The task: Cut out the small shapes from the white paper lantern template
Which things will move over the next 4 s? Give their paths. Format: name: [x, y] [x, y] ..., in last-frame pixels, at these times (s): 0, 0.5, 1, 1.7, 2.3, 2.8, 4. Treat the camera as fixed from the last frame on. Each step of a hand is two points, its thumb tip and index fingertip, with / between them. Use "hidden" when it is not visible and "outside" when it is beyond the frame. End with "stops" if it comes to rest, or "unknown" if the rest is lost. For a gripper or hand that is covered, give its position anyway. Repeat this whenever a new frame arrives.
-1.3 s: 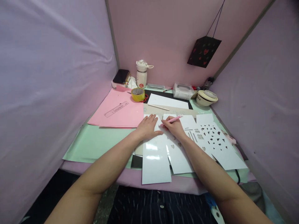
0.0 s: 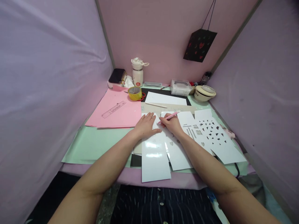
pink craft knife: [169, 118] [170, 117] [175, 115] [174, 117] [158, 122] stops
translucent glasses case: [153, 85] [153, 85] [153, 85] [153, 85] [153, 85] [153, 85] [153, 91]
left hand: [161, 130]/[156, 116] [161, 130]/[156, 116] [161, 131]/[156, 117] [161, 128]/[163, 127] [154, 115]/[149, 122] [152, 121]/[152, 125] [147, 108]/[146, 107]
right hand: [161, 118]/[163, 123] [161, 118]/[164, 123] [166, 113]/[169, 118] [168, 114]/[167, 111] [168, 98]/[165, 95] [158, 85]/[157, 82] [160, 89]/[158, 93]

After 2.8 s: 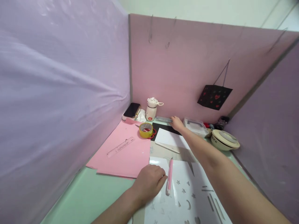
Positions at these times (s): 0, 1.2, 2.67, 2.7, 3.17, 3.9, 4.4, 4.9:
translucent glasses case: [164, 120] [166, 133] [159, 157] [159, 157] [163, 145] [168, 123] stops
black-framed eyeglasses: hidden hidden [163, 161] [163, 161] [181, 134] [201, 162] outside outside
left hand: [163, 176]/[163, 182] [160, 158]/[158, 154] [163, 165]/[163, 158] [164, 165]/[163, 158] [166, 146]/[167, 143] [188, 146]/[192, 137] outside outside
right hand: [171, 122]/[170, 119] [174, 132]/[172, 136] [168, 154]/[164, 156] [167, 156]/[164, 157] [183, 134]/[182, 137] [201, 160]/[195, 160] outside/[203, 214] outside

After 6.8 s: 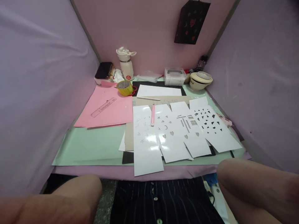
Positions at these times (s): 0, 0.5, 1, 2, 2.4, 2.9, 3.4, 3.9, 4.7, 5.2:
pink craft knife: [153, 115] [153, 115] [152, 116] [159, 108] [156, 113] [156, 113] [155, 114] [155, 116] stops

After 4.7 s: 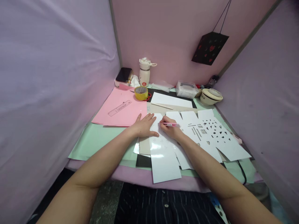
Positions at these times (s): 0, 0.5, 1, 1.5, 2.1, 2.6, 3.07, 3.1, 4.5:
pink craft knife: [170, 124] [170, 125] [170, 125] [171, 120] [170, 122] [169, 123] [169, 124] [169, 124] [171, 114]
right hand: [162, 125]/[162, 125] [162, 125]/[162, 126] [162, 126]/[163, 126] [161, 120]/[162, 121] [161, 123]/[162, 124] [161, 124]/[161, 125] [162, 125]/[162, 125] [162, 125]/[162, 125] [162, 116]/[161, 118]

